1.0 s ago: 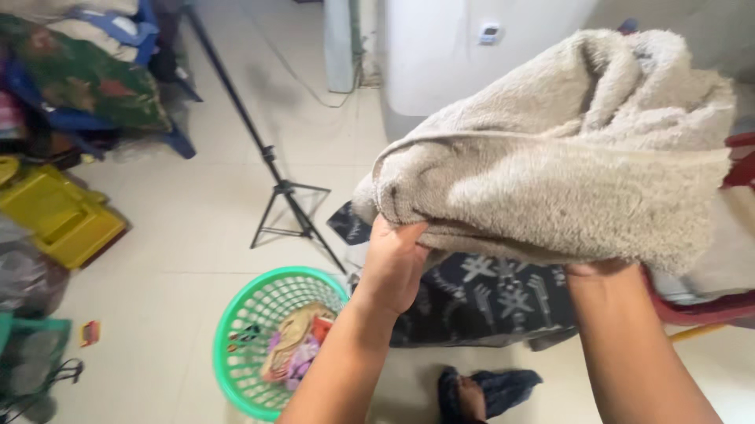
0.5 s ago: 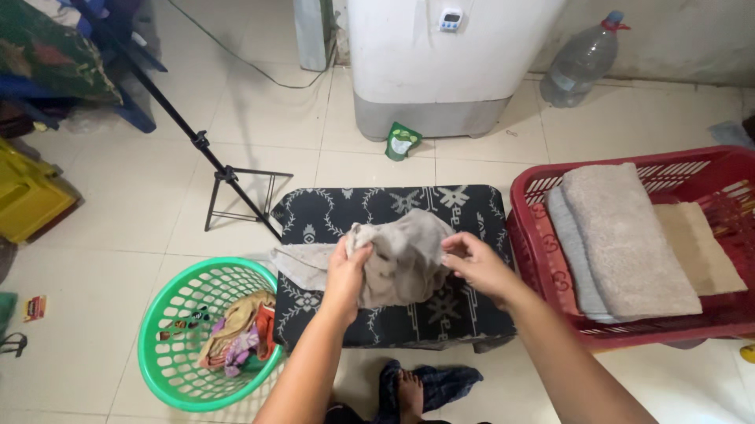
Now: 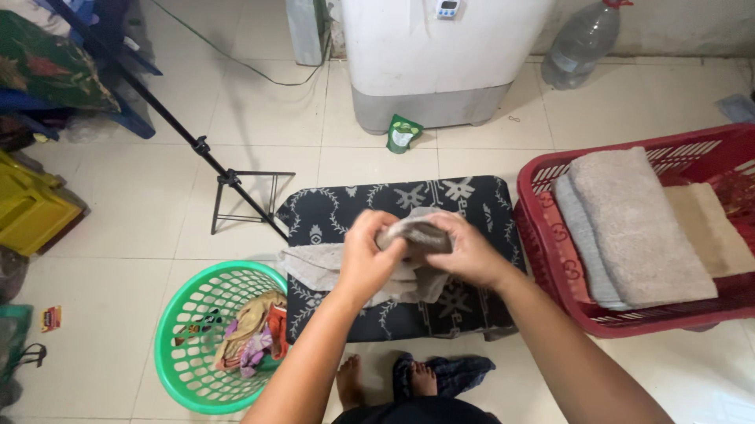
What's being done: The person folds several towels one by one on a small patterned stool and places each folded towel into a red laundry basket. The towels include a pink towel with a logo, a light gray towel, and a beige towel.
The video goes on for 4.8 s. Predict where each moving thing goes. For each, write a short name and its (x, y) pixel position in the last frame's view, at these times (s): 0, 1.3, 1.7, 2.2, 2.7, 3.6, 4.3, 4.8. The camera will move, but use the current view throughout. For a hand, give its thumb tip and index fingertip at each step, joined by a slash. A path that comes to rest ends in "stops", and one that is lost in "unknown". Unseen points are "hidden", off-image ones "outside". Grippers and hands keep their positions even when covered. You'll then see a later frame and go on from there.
beige terry towel: (413, 250) (398, 260) (405, 238) (388, 253) (391, 225) (370, 239) (379, 253) (386, 259)
left hand: (400, 239)/(398, 225) (394, 232)/(384, 225) (395, 254)/(385, 231) (363, 214)/(360, 199) (310, 229)/(306, 238) (300, 197)/(296, 191) (383, 242)/(359, 217) (376, 234)/(378, 223)
right hand: (424, 259)/(417, 226) (406, 245)/(380, 201) (400, 198)/(384, 183) (398, 214)/(372, 196) (435, 158)/(438, 140) (431, 206)/(437, 202) (385, 219)/(381, 208) (392, 245)/(379, 217)

